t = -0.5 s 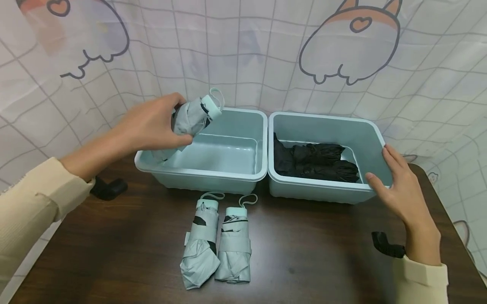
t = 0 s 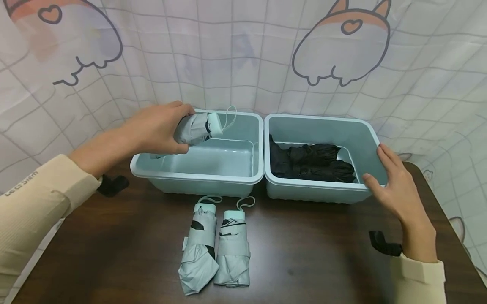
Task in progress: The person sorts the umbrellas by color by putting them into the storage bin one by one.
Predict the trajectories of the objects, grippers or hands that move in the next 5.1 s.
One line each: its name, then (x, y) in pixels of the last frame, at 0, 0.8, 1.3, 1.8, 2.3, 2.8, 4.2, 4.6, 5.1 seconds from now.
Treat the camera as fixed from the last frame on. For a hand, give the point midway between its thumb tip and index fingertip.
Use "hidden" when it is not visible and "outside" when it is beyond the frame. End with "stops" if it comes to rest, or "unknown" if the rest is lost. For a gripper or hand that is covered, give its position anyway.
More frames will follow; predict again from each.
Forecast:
mint folded umbrella: (192, 129) (194, 129) (198, 140) (195, 160) stops
left hand: (193, 133) (195, 131) (199, 128) (191, 129) (185, 136) (187, 150) (198, 213) (204, 221) (207, 224)

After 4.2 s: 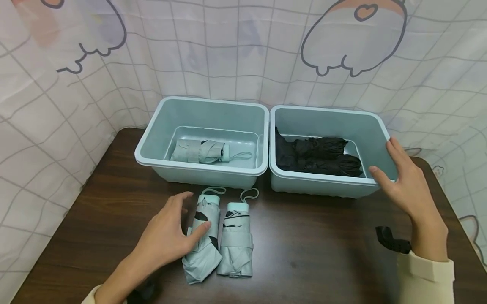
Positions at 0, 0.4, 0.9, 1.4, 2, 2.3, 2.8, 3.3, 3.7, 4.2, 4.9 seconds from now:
left hand: (202, 205) (208, 213) (210, 216) (209, 220) (210, 219) (208, 218) (208, 220) (209, 217) (207, 219) (206, 220) (207, 223)

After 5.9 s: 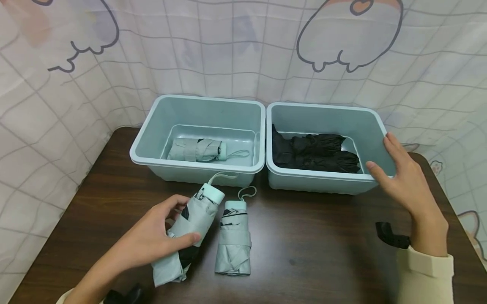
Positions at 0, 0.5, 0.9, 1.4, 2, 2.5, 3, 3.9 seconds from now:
mint folded umbrella with black patches: (189, 231) (186, 223) (184, 216) (181, 207) (176, 188) (178, 182) (179, 163) (192, 125)
left hand: (199, 215) (196, 207) (193, 202) (191, 194) (185, 176) (187, 174) (187, 159) (196, 128)

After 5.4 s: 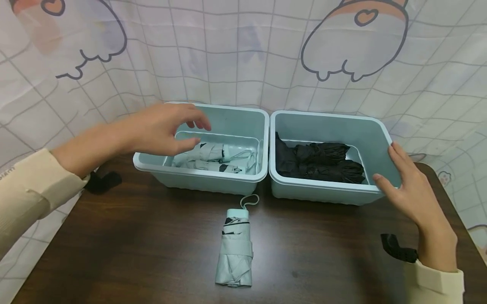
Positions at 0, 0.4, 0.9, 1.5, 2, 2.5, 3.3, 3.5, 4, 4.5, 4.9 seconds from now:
left hand: (205, 138) (208, 153) (215, 170) (213, 184) (224, 210) (231, 220) (241, 221) (240, 224) (239, 227) (239, 231) (242, 233)

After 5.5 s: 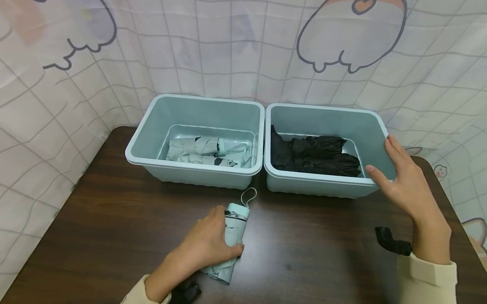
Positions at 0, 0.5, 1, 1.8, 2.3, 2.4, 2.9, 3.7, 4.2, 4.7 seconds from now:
mint folded umbrella with black lines: (231, 241) (230, 243) (228, 239) (215, 218) (211, 190) (210, 184) (211, 157) (218, 135) (216, 128) (222, 127)
left hand: (234, 228) (238, 225) (238, 218) (224, 197) (220, 174) (219, 168) (220, 143) (222, 124) (220, 118) (226, 117)

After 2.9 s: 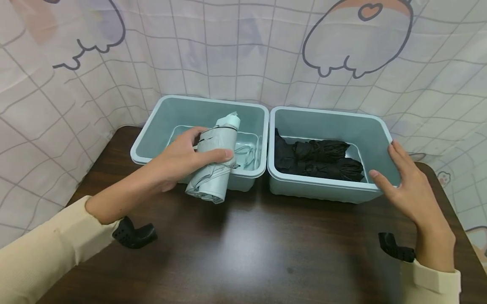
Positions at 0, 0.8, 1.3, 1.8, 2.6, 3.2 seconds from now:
mint folded umbrella with black lines: (215, 158) (222, 136) (220, 130) (227, 129) (234, 153) (234, 153)
left hand: (224, 145) (227, 126) (224, 119) (230, 119) (216, 127) (206, 138)

